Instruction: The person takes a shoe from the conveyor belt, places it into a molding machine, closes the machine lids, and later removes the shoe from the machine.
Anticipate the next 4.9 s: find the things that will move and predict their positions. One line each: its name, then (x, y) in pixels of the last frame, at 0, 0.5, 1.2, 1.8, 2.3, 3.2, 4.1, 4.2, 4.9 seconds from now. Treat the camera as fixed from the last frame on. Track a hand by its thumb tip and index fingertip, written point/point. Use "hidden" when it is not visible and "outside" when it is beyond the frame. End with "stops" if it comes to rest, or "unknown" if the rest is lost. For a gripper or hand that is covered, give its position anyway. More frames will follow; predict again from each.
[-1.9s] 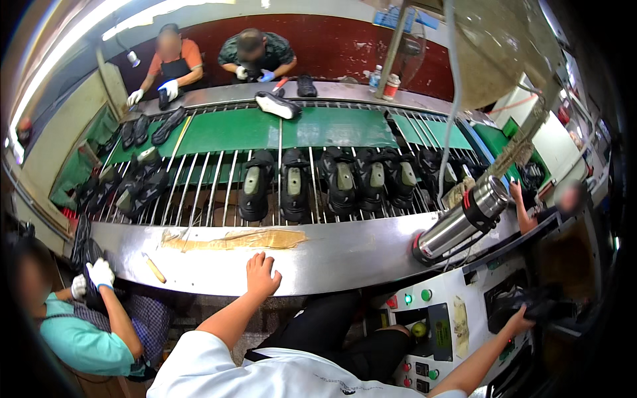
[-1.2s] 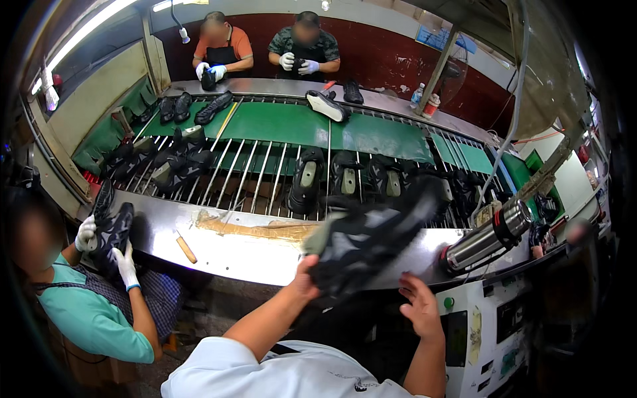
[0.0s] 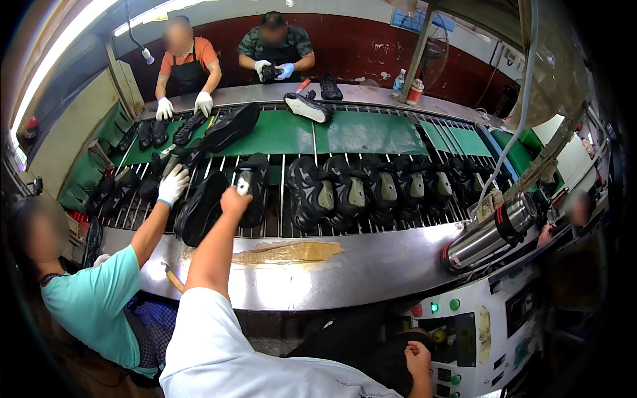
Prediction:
black sneaker on a last: (201, 209) (206, 204) (211, 254) (483, 343) (494, 386) (530, 381) stops
left hand: (249, 197)/(238, 192) (215, 221)/(216, 205) (187, 247)/(189, 250) (412, 315)/(416, 305) (470, 386)/(486, 360) (334, 268)/(325, 272) (336, 275)/(327, 280) (337, 276)/(328, 280) (410, 320)/(402, 324)
right hand: (407, 350)/(409, 344) (407, 357)/(408, 353) (403, 360)/(404, 356) (475, 362)/(479, 336) outside/(498, 381) unknown

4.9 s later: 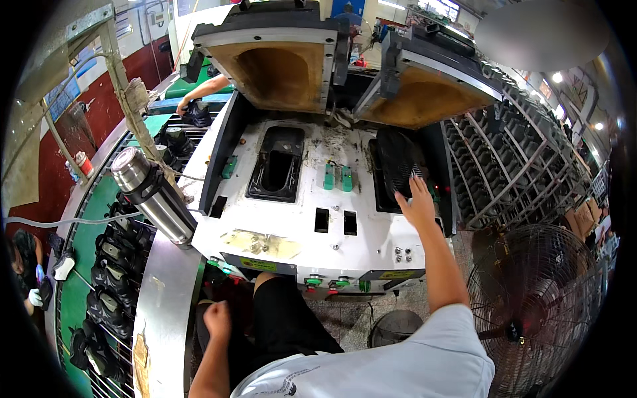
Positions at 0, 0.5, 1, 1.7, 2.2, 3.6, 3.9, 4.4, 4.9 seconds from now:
black sneaker on a last: (102, 353) (102, 353) (102, 353) (110, 349) (110, 345) stops
black sneaker on a last: (79, 348) (79, 348) (79, 348) (79, 348) (79, 348) (97, 382) outside (151, 344) (228, 343)
left hand: (223, 303)/(226, 310) (341, 295)/(344, 290) (127, 339)/(124, 337) (113, 355)/(102, 356) (115, 351)/(106, 355) outside/(104, 390) outside (135, 368)/(157, 347) (187, 304)/(188, 294)
right hand: (400, 194)/(412, 177) (446, 272)/(439, 280) (309, 313)/(311, 313) (206, 329)/(207, 328) (163, 354)/(162, 350) (161, 362)/(161, 359) (153, 357)/(155, 355) (156, 297)/(142, 307) (250, 335)/(227, 347)

